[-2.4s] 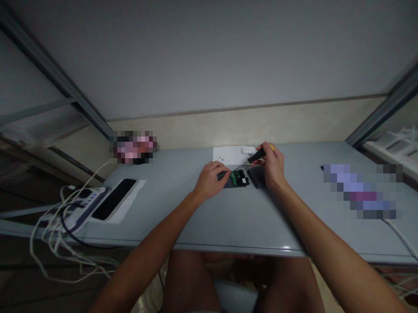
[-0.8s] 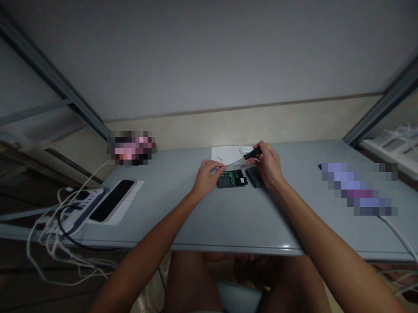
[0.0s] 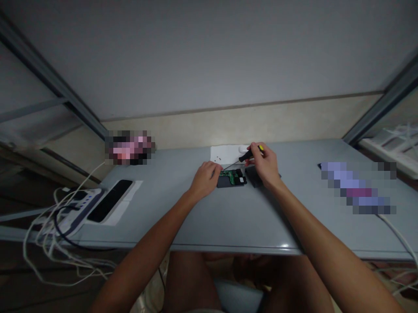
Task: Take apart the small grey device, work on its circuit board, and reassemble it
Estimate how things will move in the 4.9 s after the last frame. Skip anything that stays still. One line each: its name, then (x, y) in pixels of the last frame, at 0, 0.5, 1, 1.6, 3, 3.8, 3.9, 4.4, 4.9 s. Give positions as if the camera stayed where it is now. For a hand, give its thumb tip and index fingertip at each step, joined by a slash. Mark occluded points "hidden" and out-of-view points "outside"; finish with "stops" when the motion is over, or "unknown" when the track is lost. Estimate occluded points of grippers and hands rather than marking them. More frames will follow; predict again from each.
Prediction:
black and yellow screwdriver: (248, 156) (245, 158) (242, 159) (229, 155) (231, 157) (230, 153) (229, 153) (231, 155) (227, 155)
right hand: (251, 142)/(248, 150) (246, 144)/(244, 153) (242, 148)/(241, 153) (225, 148)/(225, 146) (233, 137)/(229, 143) (238, 132)/(226, 139) (237, 132)/(225, 139) (229, 137)/(231, 144) (229, 136)/(225, 143)

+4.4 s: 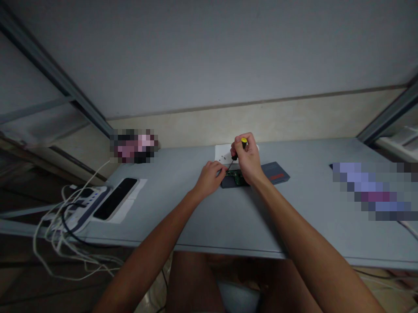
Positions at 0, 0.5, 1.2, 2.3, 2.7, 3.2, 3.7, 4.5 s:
right hand: (235, 135)/(237, 142) (235, 134)/(230, 141) (238, 134)/(231, 141) (232, 138)/(235, 146) (236, 134)/(230, 142) (235, 135)/(231, 145) (231, 139)/(234, 143) (239, 132)/(227, 140)

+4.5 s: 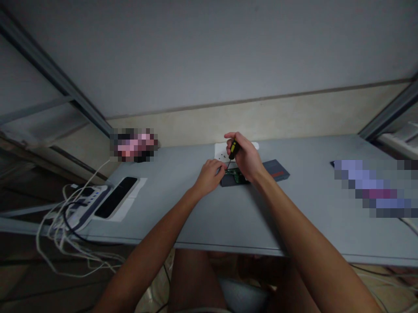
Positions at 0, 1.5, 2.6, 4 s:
right hand: (238, 130)/(226, 138) (234, 132)/(232, 141) (233, 134)/(235, 138) (237, 134)/(238, 137)

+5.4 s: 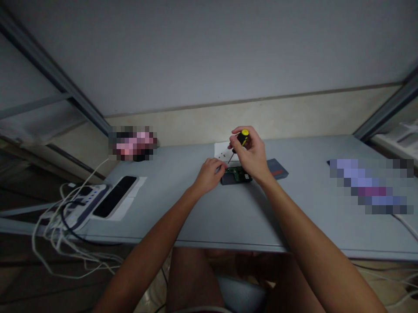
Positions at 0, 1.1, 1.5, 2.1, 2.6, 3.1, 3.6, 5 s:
black and yellow screwdriver: (238, 144) (284, 175) (274, 166) (262, 179) (252, 178) (284, 138) (272, 148) (251, 151)
grey device cover with red lettering: (274, 170) (270, 174) (259, 169) (248, 176) (239, 175) (240, 175) (245, 172) (240, 162)
left hand: (224, 166)/(227, 170) (231, 187)/(235, 167) (230, 188)/(234, 165) (232, 187)/(233, 165) (230, 190)/(233, 163) (233, 188)/(233, 168) (235, 172)/(235, 173) (224, 159)/(229, 164)
right hand: (230, 137)/(232, 134) (278, 180)/(272, 167) (264, 172)/(263, 169) (255, 184)/(251, 173) (245, 184)/(240, 171) (270, 127)/(265, 135) (282, 131)/(275, 145) (253, 145)/(250, 150)

